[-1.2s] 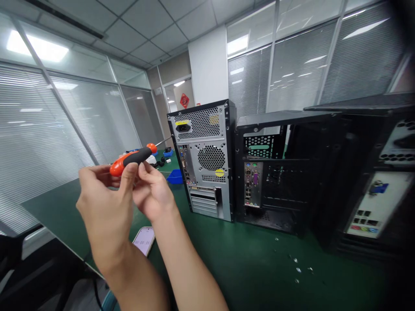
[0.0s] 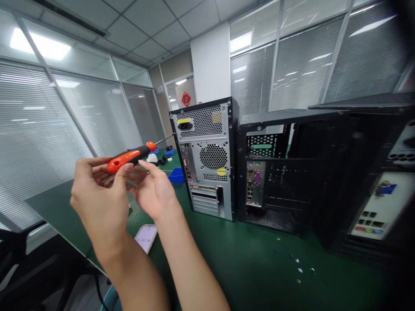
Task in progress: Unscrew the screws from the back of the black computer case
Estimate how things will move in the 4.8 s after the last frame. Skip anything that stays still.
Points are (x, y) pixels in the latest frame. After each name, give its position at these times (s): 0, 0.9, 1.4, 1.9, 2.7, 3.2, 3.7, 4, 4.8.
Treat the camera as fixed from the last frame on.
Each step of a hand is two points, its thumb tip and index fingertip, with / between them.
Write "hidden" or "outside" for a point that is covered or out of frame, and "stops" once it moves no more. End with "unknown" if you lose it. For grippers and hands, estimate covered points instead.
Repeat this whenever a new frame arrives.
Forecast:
left hand: (129, 165)/(113, 158) (128, 170)/(117, 154) (129, 176)/(125, 161) (134, 172)/(125, 153) (124, 159)/(114, 165) (130, 160)/(117, 160) (128, 161)/(112, 156) (128, 163)/(111, 154) (131, 171)/(119, 155)
right hand: (138, 164)/(139, 161) (141, 154)/(137, 158) (136, 154)/(136, 158) (139, 155)/(140, 157) (134, 158)/(134, 155) (134, 161)/(133, 153) (132, 164)/(132, 155) (137, 160)/(137, 157) (142, 154)/(142, 157)

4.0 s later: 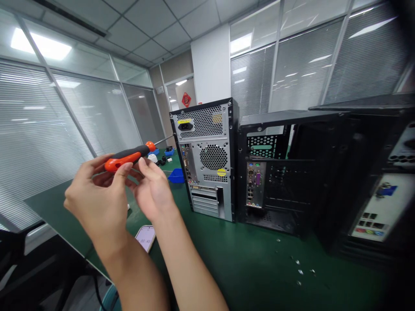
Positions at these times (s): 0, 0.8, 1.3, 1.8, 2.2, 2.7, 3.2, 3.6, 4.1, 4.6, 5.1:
left hand: (129, 163)/(112, 154) (133, 171)/(120, 155) (129, 175)/(127, 157) (137, 173)/(133, 157) (136, 162)/(119, 147) (133, 157)/(117, 162) (138, 156)/(121, 160) (136, 160)/(118, 156) (138, 165)/(121, 153) (139, 168)/(126, 153) (134, 170)/(127, 153)
right hand: (139, 160)/(139, 157) (144, 155)/(144, 157) (141, 155)/(143, 159) (142, 156)/(142, 156) (141, 157)/(140, 155) (137, 156)/(134, 153) (138, 159)/(135, 151) (148, 153)/(141, 159) (147, 151)/(139, 158) (148, 150)/(138, 156) (145, 152)/(138, 156)

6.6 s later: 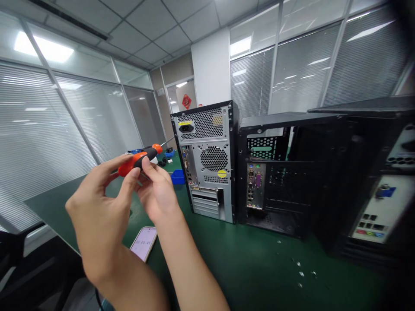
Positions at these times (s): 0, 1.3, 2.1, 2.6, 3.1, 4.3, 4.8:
left hand: (138, 170)/(131, 157) (135, 159)/(120, 166) (141, 161)/(124, 163) (138, 163)/(122, 160) (139, 166)/(124, 156) (134, 174)/(130, 156) unknown

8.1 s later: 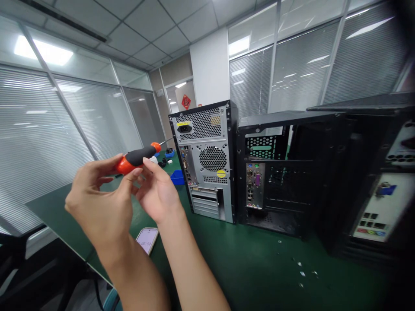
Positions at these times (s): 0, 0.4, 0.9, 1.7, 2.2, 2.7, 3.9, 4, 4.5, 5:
left hand: (137, 168)/(120, 156) (133, 168)/(119, 155) (135, 172)/(129, 160) (141, 166)/(123, 164) (139, 166)/(129, 173) (134, 168)/(125, 171) (131, 169)/(121, 158) (130, 169)/(119, 158) (130, 172)/(120, 159) (129, 173)/(123, 157)
right hand: (143, 160)/(143, 158) (142, 158)/(139, 157) (145, 154)/(138, 159) (148, 153)/(142, 157) (148, 153)/(142, 158) (143, 156)/(140, 159) stops

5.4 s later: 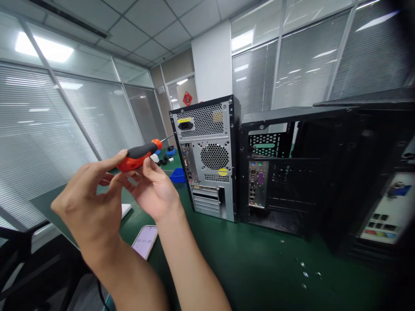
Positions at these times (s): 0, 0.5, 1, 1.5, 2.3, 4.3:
orange and black screwdriver: (145, 152) (145, 151) (147, 153) (144, 153) (144, 153) (123, 162)
small metal screw: (175, 134) (177, 132) (177, 134) (174, 135) (174, 135) (75, 125)
left hand: (128, 166)/(121, 152) (143, 159)/(123, 159) (144, 162)/(128, 163) (138, 165)/(125, 161) (136, 167)/(123, 154) unknown

